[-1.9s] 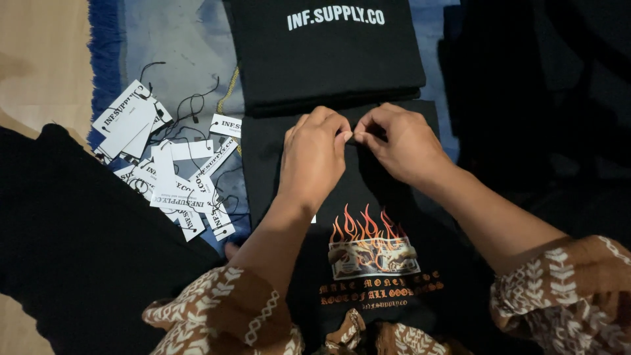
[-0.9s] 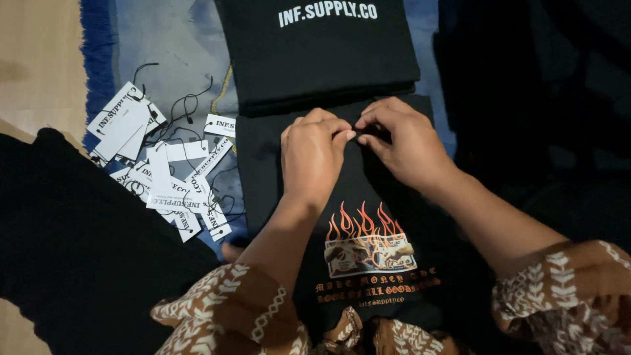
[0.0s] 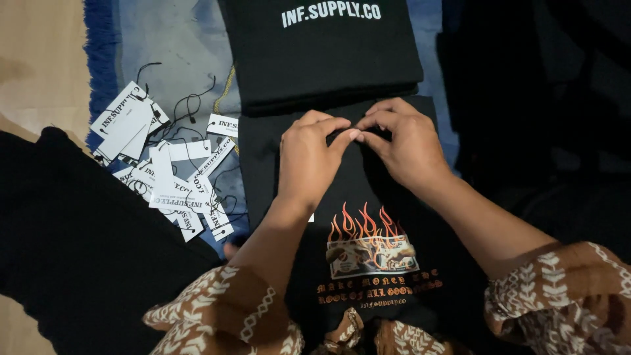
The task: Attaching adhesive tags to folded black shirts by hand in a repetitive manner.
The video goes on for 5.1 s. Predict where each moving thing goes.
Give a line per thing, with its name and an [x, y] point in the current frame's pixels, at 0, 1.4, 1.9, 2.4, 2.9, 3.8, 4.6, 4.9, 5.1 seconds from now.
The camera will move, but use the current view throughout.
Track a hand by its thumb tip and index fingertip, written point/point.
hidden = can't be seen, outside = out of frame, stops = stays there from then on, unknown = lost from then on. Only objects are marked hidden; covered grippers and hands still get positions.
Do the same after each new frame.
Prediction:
white INF.SUPPLY.CO hang tag with black string: [312, 217] hidden hidden [333, 158] [327, 166] [344, 157] [347, 168] [350, 166] [355, 159]
left hand: [354, 130]/[347, 124] [349, 136]/[353, 135] [348, 134]/[348, 135] [338, 126]/[327, 129] [305, 122]/[303, 107] [327, 143]/[327, 117] [337, 163]/[332, 138] [338, 164]/[345, 131] [353, 164]/[354, 140]
right hand: [362, 136]/[359, 128] [367, 129]/[370, 133] [403, 112]/[394, 112] [390, 127]/[383, 132] [374, 143]/[375, 130] [373, 145]/[365, 121] [369, 132]/[361, 122] [369, 125]/[370, 113] [370, 111]/[375, 93]

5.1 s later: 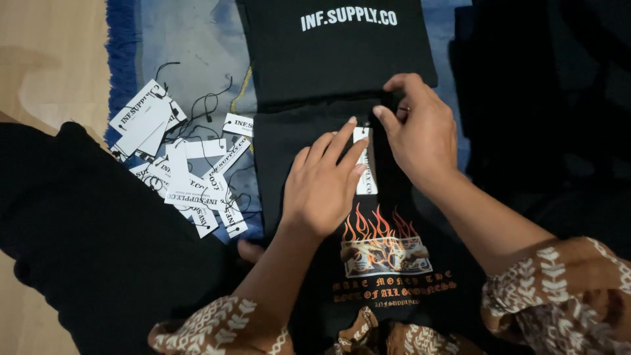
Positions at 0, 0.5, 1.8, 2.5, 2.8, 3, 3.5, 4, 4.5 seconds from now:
white INF.SUPPLY.CO hang tag with black string: [365, 161] [367, 161] [352, 140] [349, 140] [347, 141] [345, 140] [345, 134] [341, 134] [341, 137]
left hand: [363, 166]/[364, 141] [369, 175]/[363, 131] [335, 143]/[358, 140] [333, 133]/[352, 138] [330, 128]/[348, 138] [327, 128]/[343, 136] [321, 128]/[333, 138] [316, 129]/[329, 140] [315, 131]/[330, 142]
right hand: [382, 111]/[388, 92] [397, 131]/[399, 131] [374, 172]/[367, 151] [356, 169]/[362, 157] [360, 164]/[367, 158] [364, 159]/[367, 157] [382, 133]/[380, 123] [364, 158]/[363, 140] [343, 154]/[369, 160]

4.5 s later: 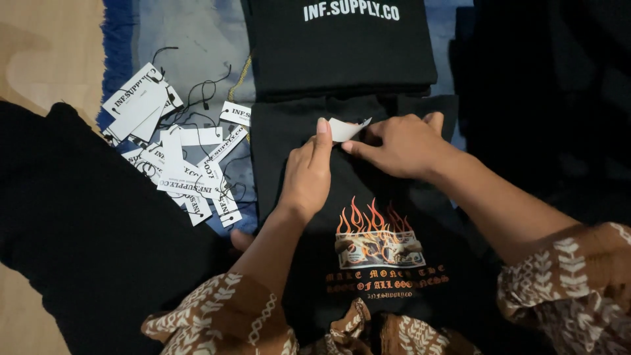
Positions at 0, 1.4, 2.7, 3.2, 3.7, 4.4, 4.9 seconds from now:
white INF.SUPPLY.CO hang tag with black string: [346, 129] [350, 129] [369, 143] [366, 140] [366, 140] [365, 135] [362, 132]
left hand: [321, 121]/[334, 135] [326, 119]/[335, 134] [377, 178]/[367, 130] [368, 164]/[366, 132] [367, 162]/[366, 132] [359, 154]/[365, 131] [348, 145]/[360, 129]
right hand: [347, 147]/[371, 154] [356, 150]/[394, 132] [375, 146]/[377, 137] [419, 119]/[410, 107] [414, 127]/[414, 111] [402, 116]/[403, 115] [381, 149]/[372, 133]

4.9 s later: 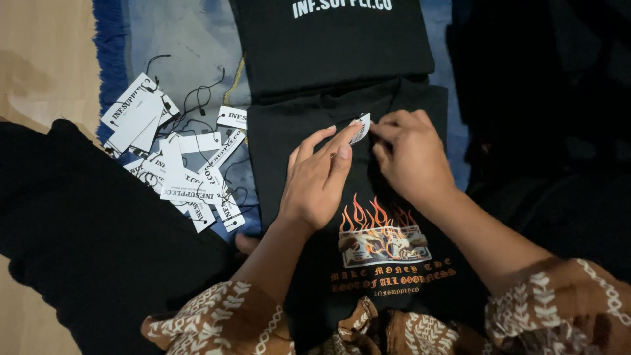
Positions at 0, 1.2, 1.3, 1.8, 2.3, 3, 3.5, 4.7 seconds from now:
white INF.SUPPLY.CO hang tag with black string: [360, 131] [361, 131] [362, 133] [363, 149] [367, 150] [361, 142] [362, 150] [356, 147]
left hand: [345, 145]/[358, 127] [350, 145]/[359, 127] [359, 151]/[361, 128] [383, 179]/[364, 133] [384, 181]/[364, 131] [363, 157]/[359, 130] [364, 162]/[359, 132] [316, 143]/[293, 116]
right hand: [381, 146]/[371, 130] [362, 145]/[377, 116] [368, 148]/[373, 119] [385, 150]/[379, 120] [395, 132]/[402, 99] [383, 157]/[372, 126] [382, 157]/[371, 132] [380, 156]/[374, 119]

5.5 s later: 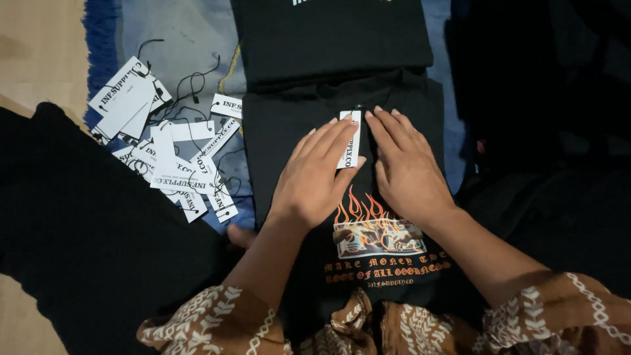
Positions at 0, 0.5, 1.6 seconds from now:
right hand: [383, 155]/[366, 115] [381, 158]/[365, 116] [363, 136]/[361, 127]

